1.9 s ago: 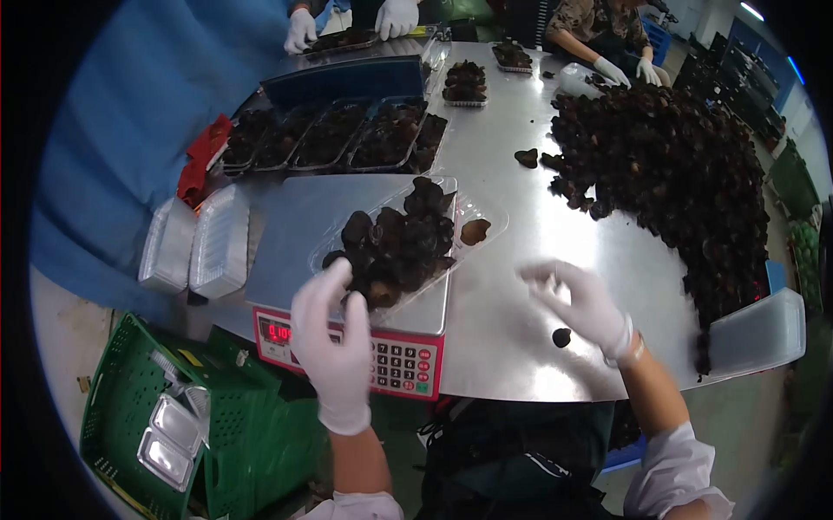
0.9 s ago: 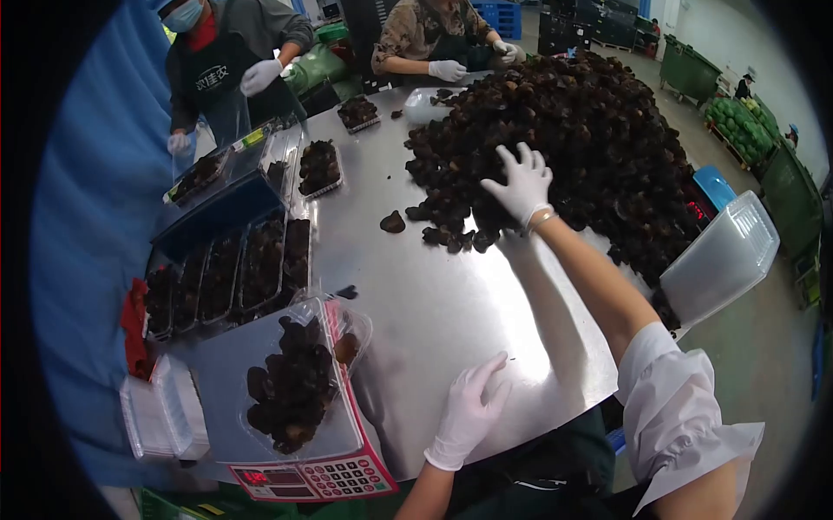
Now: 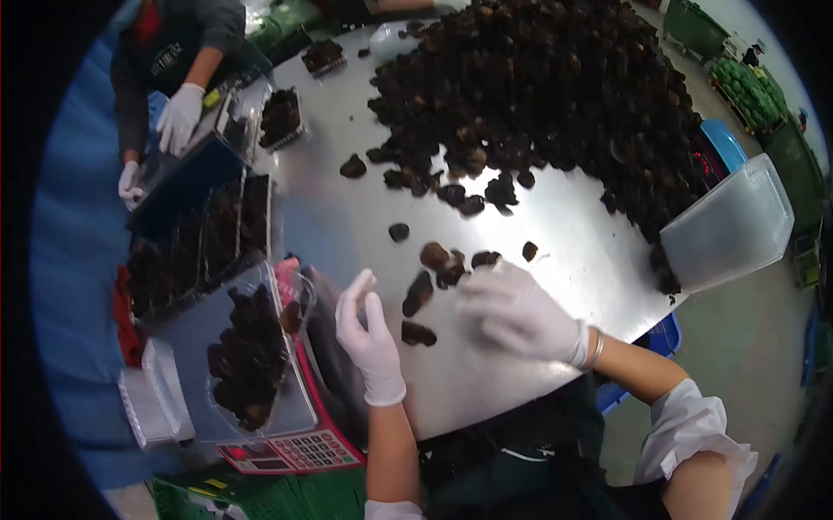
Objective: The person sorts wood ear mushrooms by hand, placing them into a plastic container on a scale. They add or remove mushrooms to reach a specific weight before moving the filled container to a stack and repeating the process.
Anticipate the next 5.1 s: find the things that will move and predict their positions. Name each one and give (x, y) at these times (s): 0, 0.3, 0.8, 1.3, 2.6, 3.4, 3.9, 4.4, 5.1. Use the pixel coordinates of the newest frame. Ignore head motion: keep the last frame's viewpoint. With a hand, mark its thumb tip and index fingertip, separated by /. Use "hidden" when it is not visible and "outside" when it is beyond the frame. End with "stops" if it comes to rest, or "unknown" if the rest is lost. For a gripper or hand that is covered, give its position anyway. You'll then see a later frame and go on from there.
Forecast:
large brown wood ear mushroom: hidden hidden hidden hidden hidden hidden (406, 291) (388, 288) (388, 288)
left hand: (373, 293)/(368, 274) (384, 293)/(382, 271) (406, 297)/(395, 271) (400, 294)/(403, 291) (400, 292)/(404, 279) (398, 292)/(397, 273) (383, 290)/(378, 269) (384, 290)/(380, 270) (365, 293)/(356, 272)
right hand: (489, 327)/(463, 303) (544, 275)/(544, 255) (623, 283)/(622, 280) (566, 315)/(565, 288) (664, 305)/(666, 288) (461, 195)/(460, 164) (460, 294)/(438, 260) (498, 323)/(500, 314) (453, 243)/(436, 233)

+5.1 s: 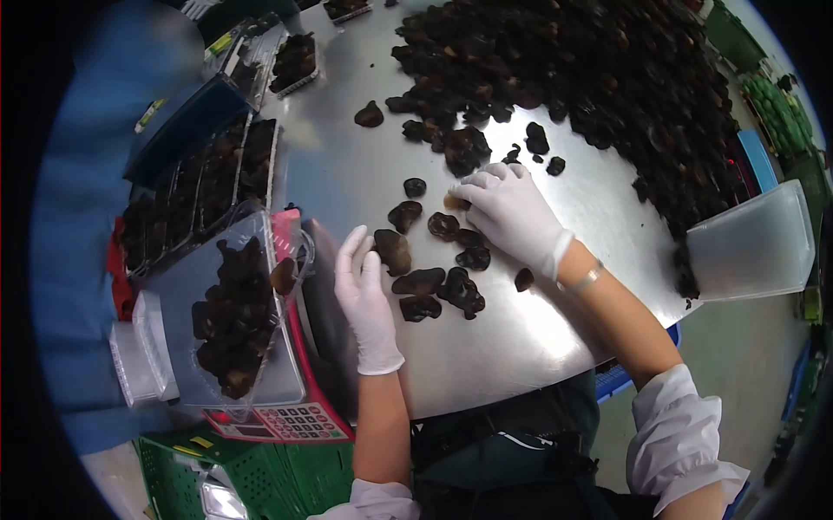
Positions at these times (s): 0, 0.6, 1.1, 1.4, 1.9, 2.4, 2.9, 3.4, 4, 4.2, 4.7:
large brown wood ear mushroom: (392, 251) (412, 271) (632, 360) hidden hidden hidden hidden hidden hidden hidden hidden
small amber wood ear mushroom: (457, 201) (634, 223) (634, 223) (634, 223) hidden hidden hidden hidden hidden hidden hidden
black wood ear mushroom: (512, 169) (512, 169) (512, 169) (512, 169) (512, 169) (512, 169) (512, 169) (512, 169) (513, 186) (641, 231) hidden
left hand: (371, 254)/(363, 229) (388, 282)/(394, 229) (625, 380)/(661, 340) (587, 360)/(605, 320) (622, 385)/(627, 323) (618, 414)/(614, 408) (518, 331)/(535, 307) (426, 252)/(411, 219) (406, 251)/(399, 225) (395, 250)/(391, 224) (431, 253)/(414, 212)
right hand: (475, 208)/(457, 195) (648, 283)/(658, 258) (653, 341)/(632, 317) (696, 324)/(702, 298) (632, 255)/(664, 232) (700, 349)/(695, 352) (586, 249)/(582, 230) (531, 179)/(514, 139) (520, 193)/(513, 189) (636, 240)/(633, 228) (453, 196)/(442, 159)

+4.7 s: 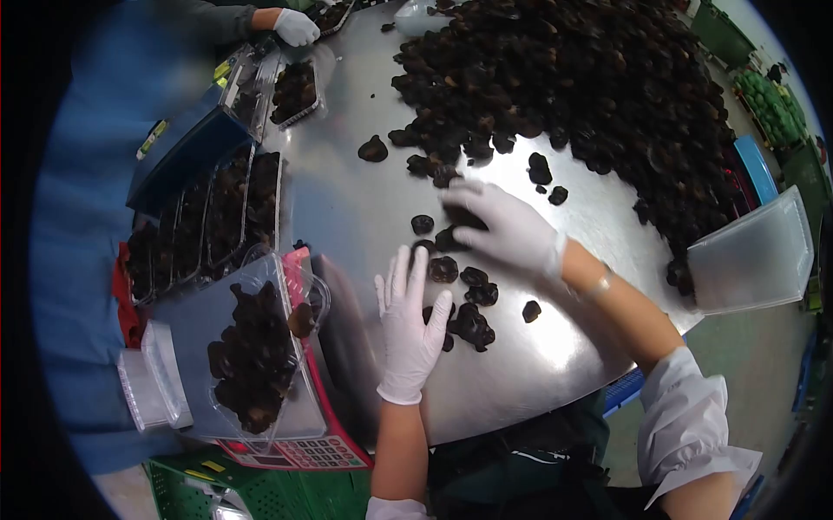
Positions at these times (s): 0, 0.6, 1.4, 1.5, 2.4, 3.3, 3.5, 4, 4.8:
handful of wood ear mushrooms: hidden (451, 300) (460, 301) (463, 302) (448, 312) (448, 312) (448, 312) (448, 312) (456, 329)
left hand: (441, 291)/(423, 251) (394, 283)/(386, 260) (470, 321)/(475, 301) (470, 323)/(469, 313) (396, 291)/(404, 283) (382, 295)/(392, 285) (384, 292)/(394, 282) (383, 293)/(392, 281) (438, 325)/(409, 280)
right hand: (460, 234)/(448, 196) (484, 256)/(463, 242) (512, 264)/(495, 255) (496, 280)/(473, 267) (551, 251)/(561, 250) (649, 282)/(664, 254) (598, 246)/(597, 227) (618, 237)/(621, 230) (481, 313)/(440, 303)

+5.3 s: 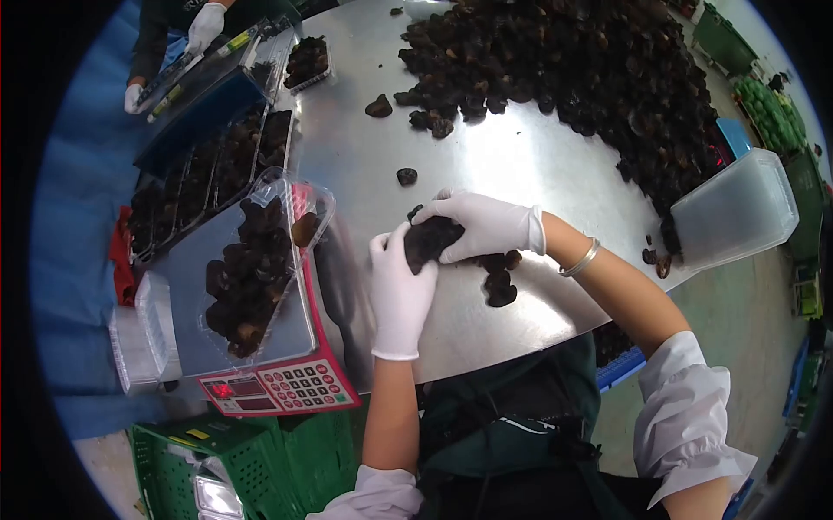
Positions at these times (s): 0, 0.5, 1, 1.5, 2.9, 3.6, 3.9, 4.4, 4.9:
clear plastic container: hidden hidden hidden hidden (152, 335) (159, 323) (160, 322) (95, 278) (461, 128)
handful of wood ear mushrooms: (432, 242) (385, 243) (255, 235) (219, 256) hidden hidden hidden hidden hidden
dark wood ear mushroom: hidden hidden hidden hidden (476, 182) (460, 210) (493, 205) (409, 185) hidden
left hand: (432, 263)/(405, 223) (400, 265)/(372, 212) (266, 271)/(236, 210) (220, 336)/(200, 310) (162, 307)/(156, 312) (159, 314)/(165, 332) (156, 318)/(163, 329) (87, 372)/(82, 338) (454, 180)/(441, 194)
right hand: (450, 266)/(420, 226) (414, 266)/(379, 220) (304, 245)/(261, 208) (381, 201)/(359, 204) (462, 155)/(440, 150) (446, 181)/(430, 177) (482, 179)/(464, 171) (392, 209)/(403, 195) (445, 268)/(445, 249)

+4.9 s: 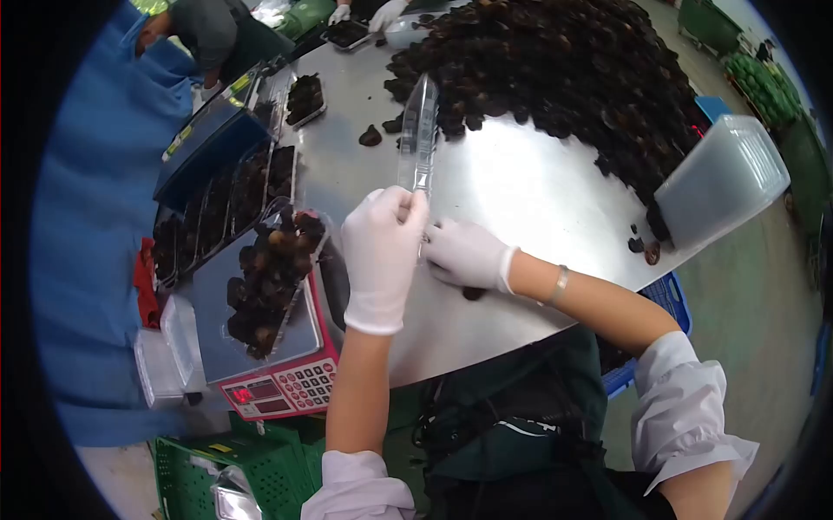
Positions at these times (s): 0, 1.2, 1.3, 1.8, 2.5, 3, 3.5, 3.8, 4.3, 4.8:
clear plastic container: (418, 149) (383, 233) (383, 233) (383, 233) (372, 237) (393, 247) stops
left hand: (418, 193)/(410, 206) (488, 298)/(467, 271) (487, 303)/(470, 278) (397, 282)/(371, 255) (401, 293)/(392, 279) (441, 314)/(428, 290) (357, 372)/(340, 354) (276, 364)/(259, 353) (192, 355)/(185, 345) (227, 302)/(234, 296)
right hand: (433, 274)/(432, 257) (484, 262)/(476, 243) (486, 240)/(475, 225) (442, 220)/(432, 214) (421, 287)/(429, 243) (639, 245)/(643, 237) (370, 284)/(350, 267) (302, 262)/(294, 249) (328, 216)/(341, 234) (306, 251)/(317, 268)

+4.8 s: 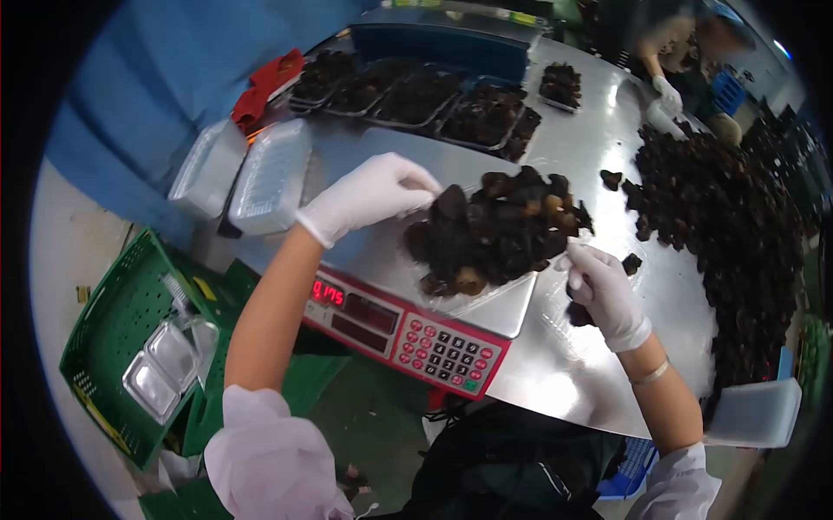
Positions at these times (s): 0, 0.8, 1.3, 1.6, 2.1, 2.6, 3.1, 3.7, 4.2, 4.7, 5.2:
clear plastic container full of mushrooms: (495, 231) (485, 222) (492, 222) (498, 156) (453, 98) (459, 95) stops
clear plastic container: (601, 294) (601, 294) (601, 294) (601, 294) (601, 294) (601, 294) (608, 282) (525, 250) (487, 237) stops
left hand: (429, 203)/(433, 200) (387, 172)/(390, 175) (420, 223)/(427, 221) (437, 163)/(437, 159) (410, 107)/(411, 104) (416, 97)/(415, 93) (578, 417)/(589, 406) (570, 401)/(578, 394) (575, 401)/(581, 393) (650, 337)/(652, 324) (646, 334)/(650, 324)
right hand: (571, 247)/(569, 270) (572, 247)/(558, 278) (532, 260)/(534, 272) (537, 178)/(547, 187) (486, 104)/(490, 111) (666, 273)/(656, 285) (634, 288)/(622, 292) (582, 266)/(571, 277) (657, 326)/(680, 308) (694, 339)/(708, 322) (655, 196)/(663, 191)

